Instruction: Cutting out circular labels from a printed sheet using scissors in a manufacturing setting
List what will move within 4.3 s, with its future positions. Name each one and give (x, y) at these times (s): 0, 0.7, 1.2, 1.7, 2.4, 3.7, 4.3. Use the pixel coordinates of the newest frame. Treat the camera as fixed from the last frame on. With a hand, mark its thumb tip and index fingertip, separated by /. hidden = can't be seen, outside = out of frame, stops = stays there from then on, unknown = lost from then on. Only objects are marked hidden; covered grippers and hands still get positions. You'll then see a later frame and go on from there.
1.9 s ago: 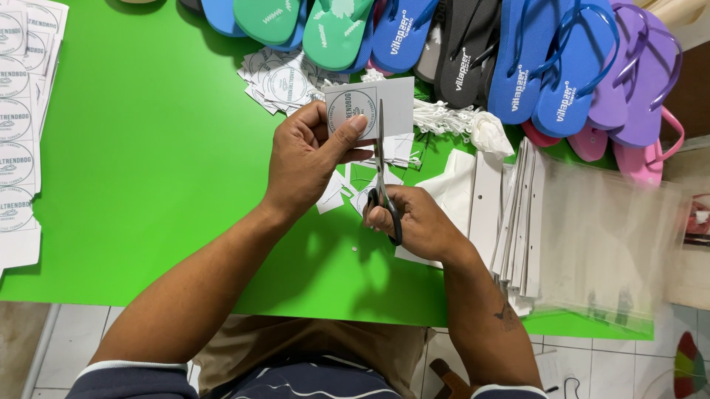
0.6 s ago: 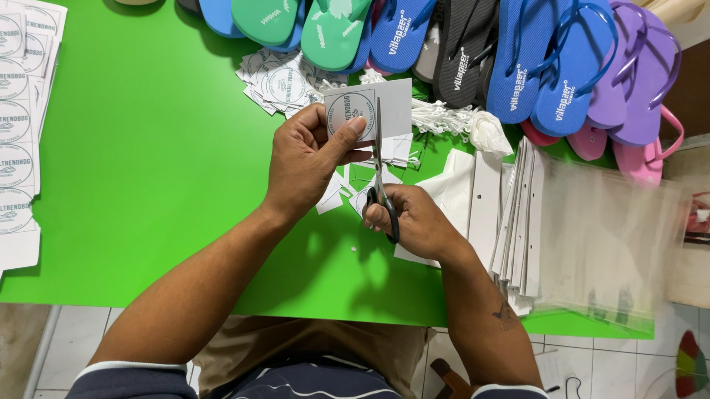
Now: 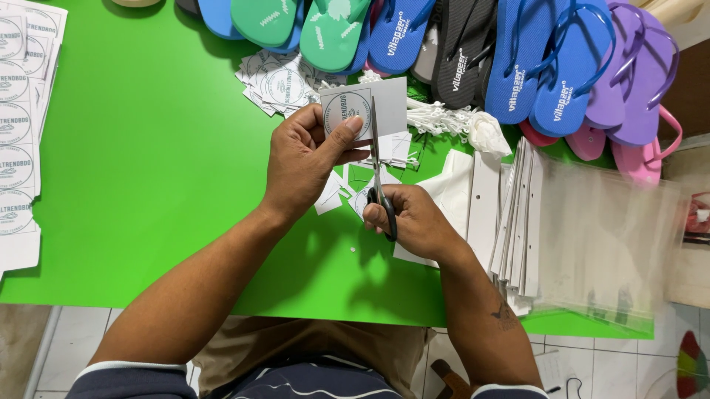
black-handled scissors: (377, 175) (376, 173) (372, 174) (371, 174) (368, 176) (371, 174) (395, 158)
paper label with round logo: (347, 114) (346, 113) (337, 119) (336, 120) (331, 123) (339, 129) (341, 129)
left hand: (357, 120)/(350, 130) (358, 115)/(351, 126) (349, 107)/(346, 118) (345, 106)/(343, 118) (339, 104)/(335, 118) (346, 114)/(342, 125) (351, 116)/(347, 126)
right hand: (363, 205)/(368, 225) (361, 205)/(370, 225) (355, 208)/(367, 227) (356, 210)/(368, 227) (354, 211)/(368, 229) (353, 207)/(367, 225) (372, 181)/(374, 206)

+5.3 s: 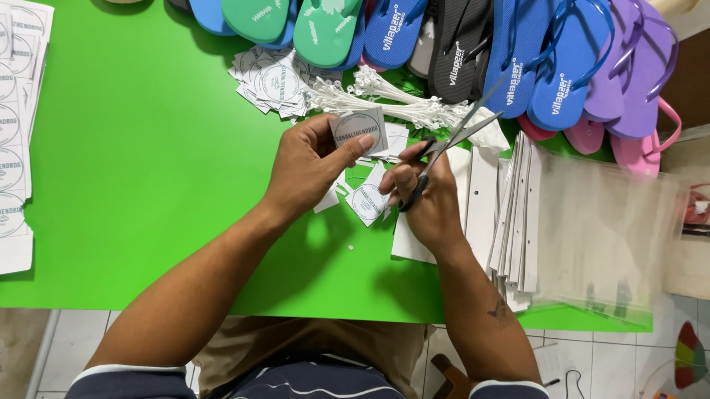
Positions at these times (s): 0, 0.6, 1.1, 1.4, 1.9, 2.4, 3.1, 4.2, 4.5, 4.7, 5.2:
black-handled scissors: (440, 150) (375, 176) (370, 179) (370, 180) (369, 179) stops
paper label with round logo: (359, 133) (323, 110) (333, 115) (331, 117) (338, 122) (338, 122) (338, 124) (334, 122) stops
left hand: (373, 138)/(363, 140) (339, 102)/(338, 107) (333, 108)/(332, 116) (333, 106)/(333, 118) (338, 116)/(336, 128) (342, 114)/(339, 128) (343, 114)/(340, 128) (341, 109)/(338, 124) stops
right hand: (401, 163)/(401, 157) (357, 203)/(361, 219) (353, 205)/(357, 222) (354, 207)/(360, 226) (352, 206)/(361, 226) (352, 205)/(359, 225) (352, 204)/(359, 226) (350, 206)/(362, 227) stops

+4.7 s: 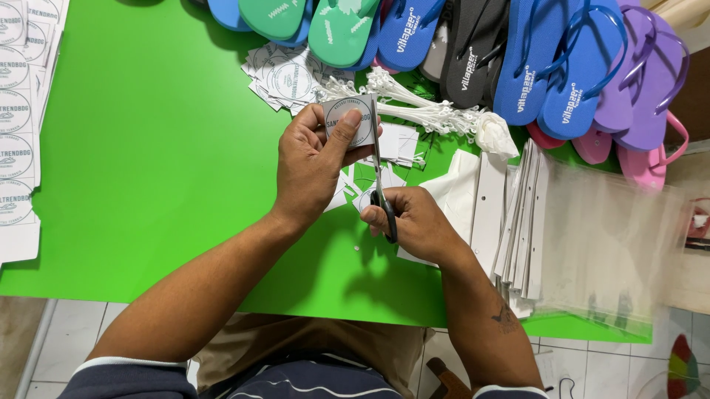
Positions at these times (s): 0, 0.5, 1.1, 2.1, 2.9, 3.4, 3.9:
black-handled scissors: (378, 176) (377, 176) (372, 176) (377, 176) (468, 158) (474, 165) (386, 177)
paper label with round logo: (348, 122) (347, 120) (340, 124) (347, 132) (380, 156) (377, 135) (355, 113)
left hand: (360, 108)/(355, 123) (357, 108)/(353, 122) (356, 101)/(353, 118) (362, 111)/(359, 127) (394, 166)/(377, 120) (392, 140)/(382, 147) (373, 122)/(358, 129)
right hand: (358, 203)/(371, 229) (356, 204)/(371, 230) (352, 209)/(369, 230) (354, 207)/(369, 228) (403, 162)/(433, 153) (415, 167)/(419, 158) (370, 207)/(366, 223)

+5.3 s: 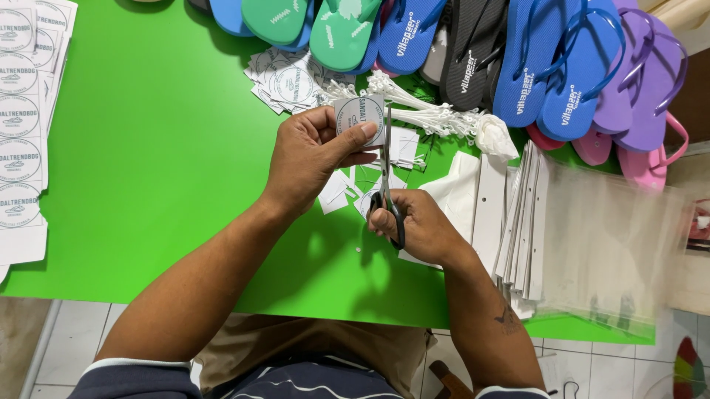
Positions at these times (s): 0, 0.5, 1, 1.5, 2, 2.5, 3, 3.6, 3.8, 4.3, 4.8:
paper label with round logo: (359, 121) (359, 121) (359, 120) (358, 118) (357, 118) (345, 128) (356, 135) stops
left hand: (376, 127)/(364, 134) (376, 126)/(364, 133) (374, 127)/(362, 134) (374, 125)/(361, 132) (373, 122)/(359, 130) (362, 116)/(359, 122) stops

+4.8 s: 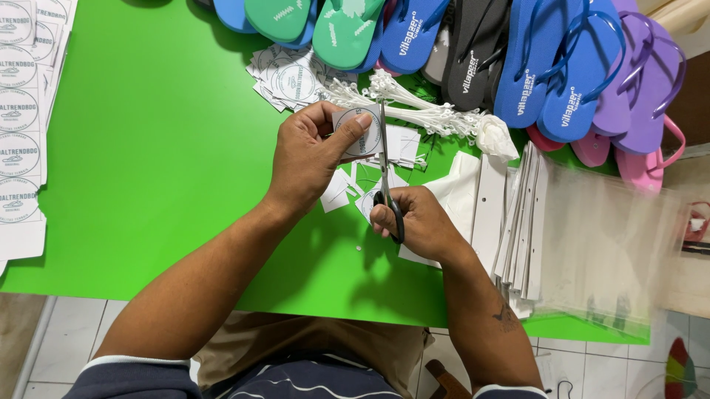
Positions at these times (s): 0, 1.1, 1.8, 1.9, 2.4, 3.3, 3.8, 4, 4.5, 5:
black-handled scissors: (385, 176) (415, 162) (424, 157) (424, 158) (417, 160) (435, 161) (390, 146) (395, 154) (409, 155) (397, 148)
paper label with round logo: (357, 131) (345, 116) (335, 100) (336, 101) (257, 48) (296, 80) stops
left hand: (368, 115)/(356, 125) (349, 95)/(349, 108) (280, 74)/(329, 80) (318, 84)/(329, 89) (261, 49)/(259, 50) (385, 153)/(379, 112) (399, 152)/(410, 147) (406, 152)/(409, 172) (383, 180)/(387, 145) (382, 149)/(376, 109)
right hand: (367, 206)/(377, 227) (389, 176)/(389, 210) (401, 174)/(398, 209) (402, 175)/(398, 209) (391, 178)/(392, 212) (397, 176)/(401, 200) (408, 171)/(408, 183) (401, 173)/(412, 162) (413, 154)/(418, 148) (364, 194)/(389, 160)

